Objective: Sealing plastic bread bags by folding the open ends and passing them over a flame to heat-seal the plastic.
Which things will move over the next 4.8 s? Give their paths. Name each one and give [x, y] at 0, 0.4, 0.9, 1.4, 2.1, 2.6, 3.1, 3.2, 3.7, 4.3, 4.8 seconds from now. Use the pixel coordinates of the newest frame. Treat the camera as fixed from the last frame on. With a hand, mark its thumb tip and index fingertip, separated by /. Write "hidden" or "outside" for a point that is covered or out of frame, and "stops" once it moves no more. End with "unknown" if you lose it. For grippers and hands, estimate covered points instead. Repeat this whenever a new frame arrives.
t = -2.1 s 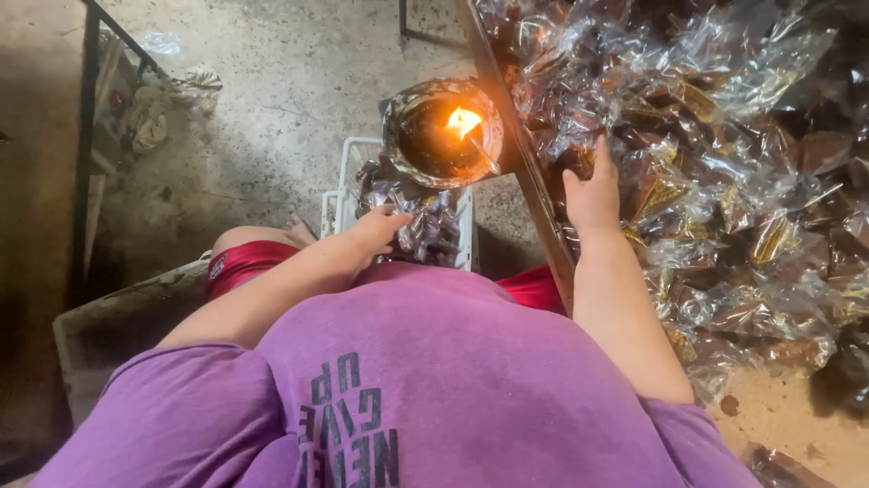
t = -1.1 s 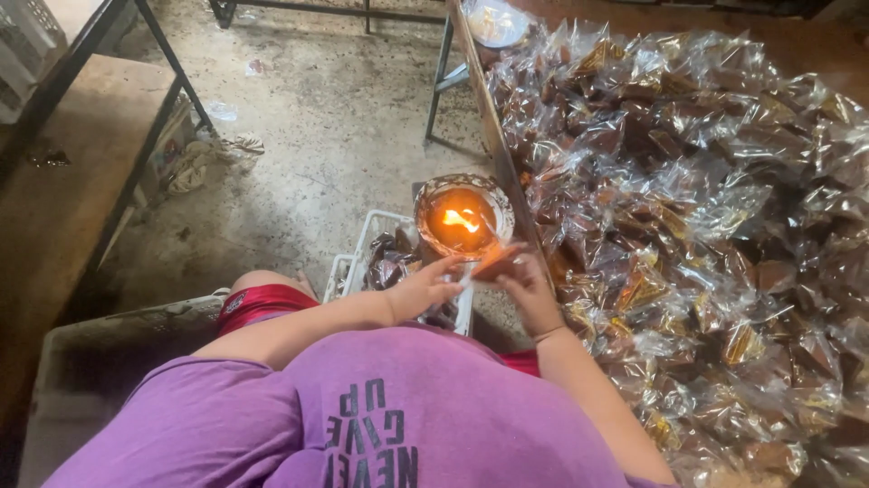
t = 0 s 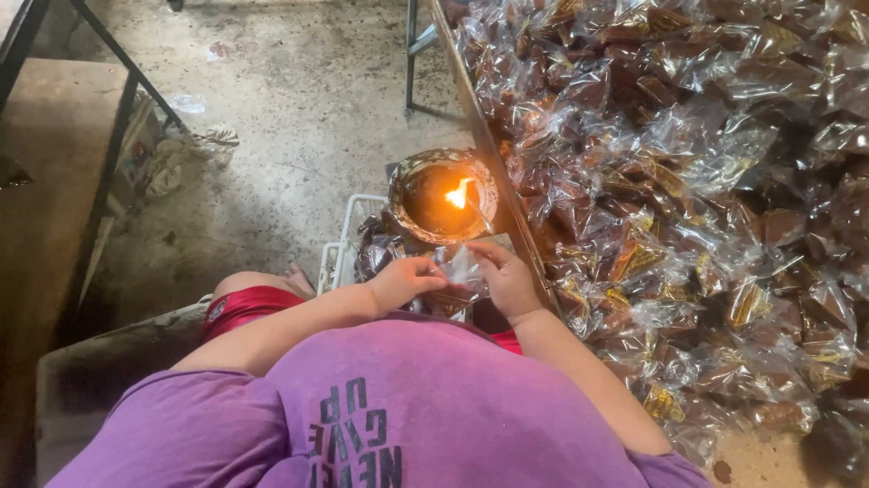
bread in clear plastic bag: [459, 271] [445, 270] [443, 258] [458, 276] [408, 282] hidden hidden hidden hidden hidden hidden
bread in clear plastic bag: hidden hidden hidden hidden [590, 230] [505, 209] [440, 268] [439, 270] [439, 277] [441, 274] [440, 268]
left hand: [446, 281]/[441, 282] [436, 256]/[431, 240] [455, 263]/[456, 261] [465, 274]/[467, 273] [413, 270]/[405, 267] [427, 238]/[446, 258] [428, 258]/[436, 242] [430, 257]/[436, 242] [433, 255]/[437, 248] [432, 261]/[431, 249] [429, 250]/[426, 248]
right hand: [474, 259]/[466, 244] [465, 267]/[466, 278] [516, 235]/[510, 239] [476, 253]/[472, 245] [565, 229]/[588, 220] [509, 243]/[517, 234] [462, 279]/[469, 273] [462, 279]/[469, 277] [458, 279]/[463, 276] [483, 251]/[501, 220] [469, 263]/[475, 271]

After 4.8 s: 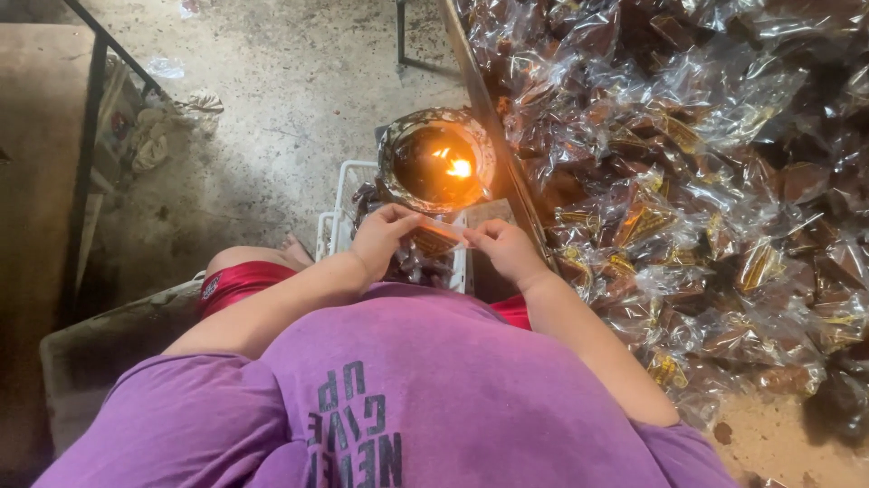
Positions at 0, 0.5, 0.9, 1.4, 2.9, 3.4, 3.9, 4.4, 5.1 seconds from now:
bread in clear plastic bag: [434, 239] [452, 223] [450, 210] [437, 252] hidden hidden hidden hidden hidden
bread in clear plastic bag: hidden hidden hidden hidden [567, 197] [430, 231] [424, 235] [433, 251] [419, 251]
left hand: [422, 219]/[419, 217] [466, 245]/[457, 248] [452, 226]/[444, 229] [449, 243]/[449, 217] [422, 236]/[422, 229] [439, 238]/[440, 222] [429, 227]/[428, 213] [433, 241]/[435, 225] [424, 221]/[440, 230]
right hand: [464, 232]/[471, 241] [511, 200]/[507, 203] [488, 212]/[483, 210] [454, 242]/[457, 246] [559, 193]/[571, 179] [448, 244]/[461, 225] [461, 229]/[462, 235] [445, 235]/[451, 232] [434, 260]/[429, 223]

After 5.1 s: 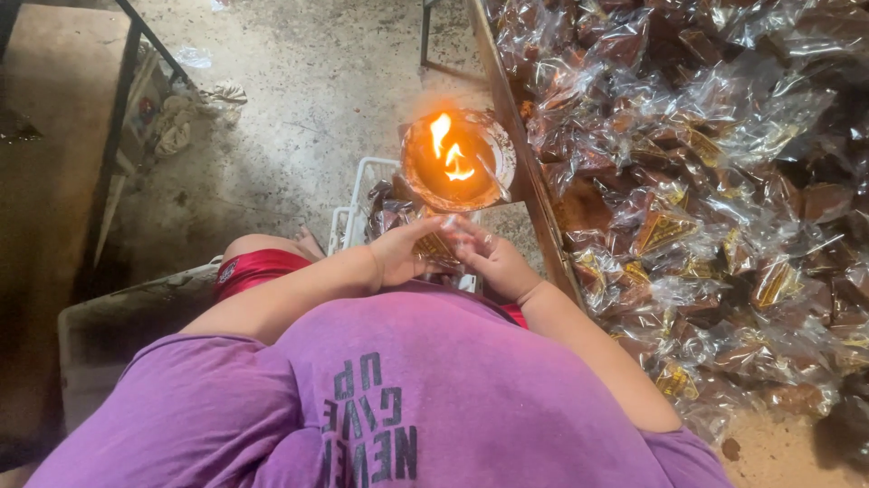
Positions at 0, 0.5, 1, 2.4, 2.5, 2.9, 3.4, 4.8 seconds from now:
bread in clear plastic bag: [437, 244] [451, 252] [454, 244] [455, 252] [440, 255] hidden hidden hidden
bread in clear plastic bag: [664, 226] [664, 226] [664, 226] [664, 226] [664, 226] [654, 205] [595, 205] [464, 247]
left hand: [444, 215]/[459, 225] [455, 235]/[442, 238] [466, 255]/[461, 226] [463, 236]/[463, 224] [442, 236]/[433, 230] [428, 237]/[422, 235] [453, 232]/[459, 226] [460, 246]/[466, 233]
right hand: [451, 254]/[449, 218] [494, 221]/[487, 206] [480, 228]/[481, 232] [470, 230]/[477, 235] [492, 214]/[498, 207] [627, 228]/[663, 196] [577, 204]/[606, 158] [479, 231]/[478, 239]

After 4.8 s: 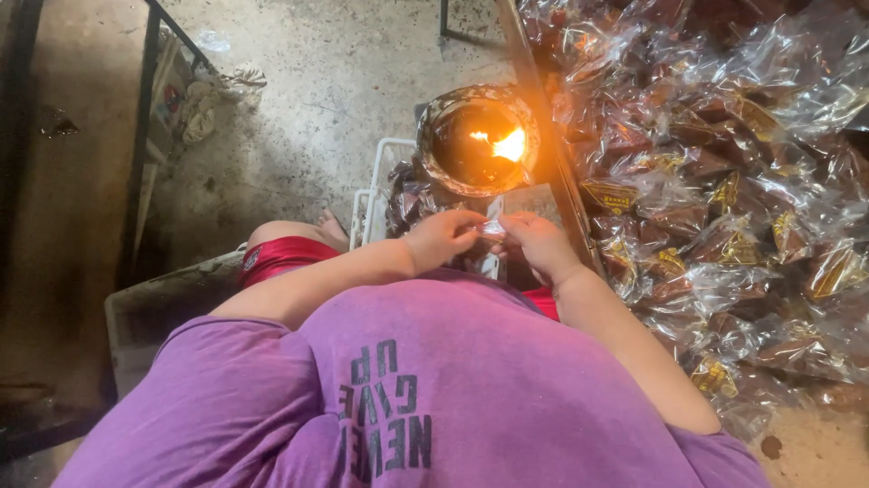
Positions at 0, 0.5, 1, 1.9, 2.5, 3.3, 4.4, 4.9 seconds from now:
bread in clear plastic bag: [482, 236] [475, 203] [492, 224] [407, 184] hidden hidden hidden hidden
bread in clear plastic bag: [610, 198] [610, 198] [610, 198] [604, 193] [487, 230] [479, 227] [471, 194] [478, 238]
left hand: [479, 233]/[485, 219] [479, 207]/[488, 213] [494, 238]/[497, 234] [422, 206]/[416, 198] [487, 229]/[486, 196] [467, 213]/[466, 201] [483, 198]/[486, 209] [482, 232]/[475, 212]
right hand: [499, 216]/[498, 224] [540, 188]/[534, 192] [508, 206]/[507, 211] [596, 208]/[598, 190] [476, 245]/[480, 207] [514, 207]/[512, 221] [534, 195]/[526, 195] [489, 220]/[498, 237]

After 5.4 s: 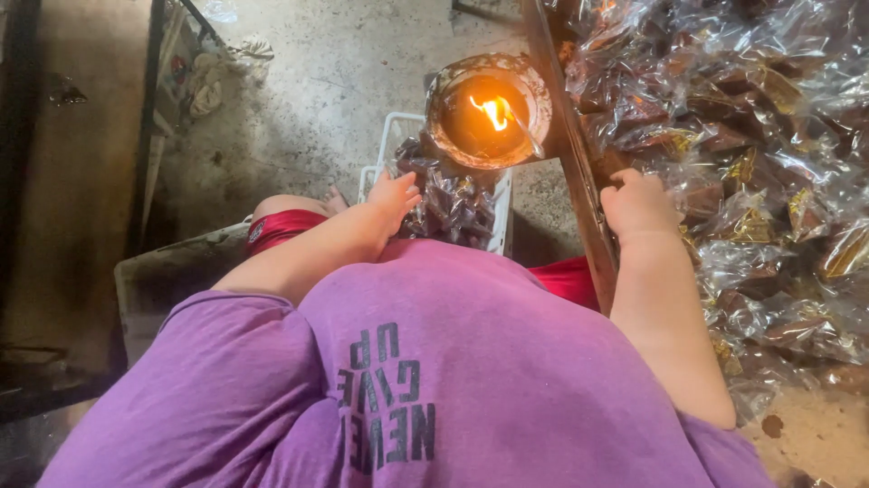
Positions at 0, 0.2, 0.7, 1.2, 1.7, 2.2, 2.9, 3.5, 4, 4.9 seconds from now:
bread in clear plastic bag: [618, 174] [618, 173] [649, 176] [483, 211] [465, 199] [477, 218] [478, 213] [476, 207] [494, 209] [503, 210]
left hand: [418, 183]/[407, 187] [422, 186]/[408, 181] [468, 202]/[471, 209] [489, 216]/[488, 196] [467, 185]/[463, 175] [484, 206]/[479, 197] [481, 196]/[479, 190] [474, 185]/[468, 190] [504, 230]/[492, 205] [508, 211]/[511, 204]
right hand: [610, 188]/[613, 181] [603, 205]/[604, 179] [658, 156]/[679, 135] [493, 215]/[503, 190] [529, 183]/[533, 190] [495, 217]/[501, 188] [527, 192]/[576, 128] [508, 195]/[508, 208] [538, 172]/[533, 164] [525, 182]/[521, 176]

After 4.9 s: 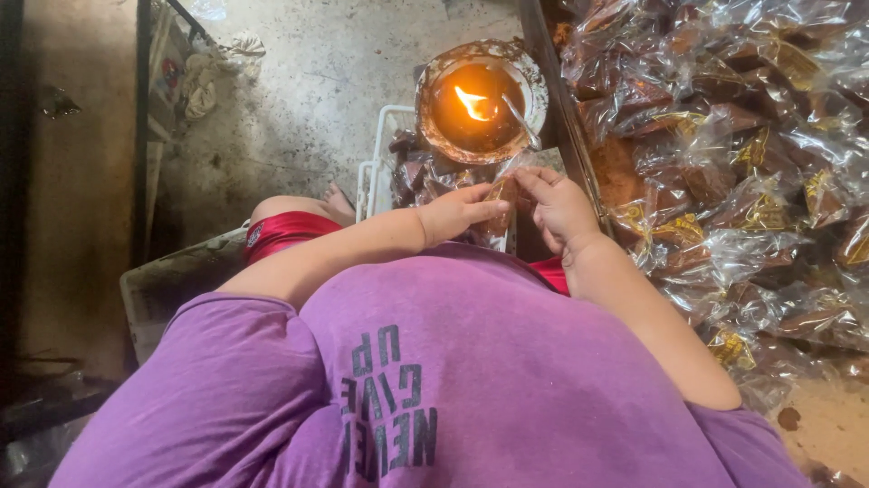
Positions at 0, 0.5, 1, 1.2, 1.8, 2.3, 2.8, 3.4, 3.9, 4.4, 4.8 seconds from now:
bread in clear plastic bag: [500, 203] [482, 222] hidden hidden hidden hidden hidden hidden hidden hidden hidden
bread in clear plastic bag: hidden hidden [722, 136] [660, 145] [494, 222] [488, 206] [487, 211] [474, 150] [494, 193] [444, 204] hidden
left hand: [505, 204]/[509, 196] [487, 215]/[483, 181] [409, 181]/[403, 161] [451, 188]/[453, 177] [493, 221]/[486, 213] [484, 206]/[488, 182] [505, 234]/[497, 199] [477, 158]/[485, 174] [498, 215]/[498, 176] [443, 181]/[432, 182] [442, 185]/[436, 181]
right hand: [521, 174]/[517, 166] [508, 184]/[517, 183] [703, 145]/[712, 131] [684, 127]/[674, 113] [517, 180]/[525, 138] [509, 187]/[514, 203] [503, 189]/[501, 174] [573, 141]/[551, 147] [521, 166]/[519, 178] [600, 139]/[614, 124] [608, 133]/[652, 124]

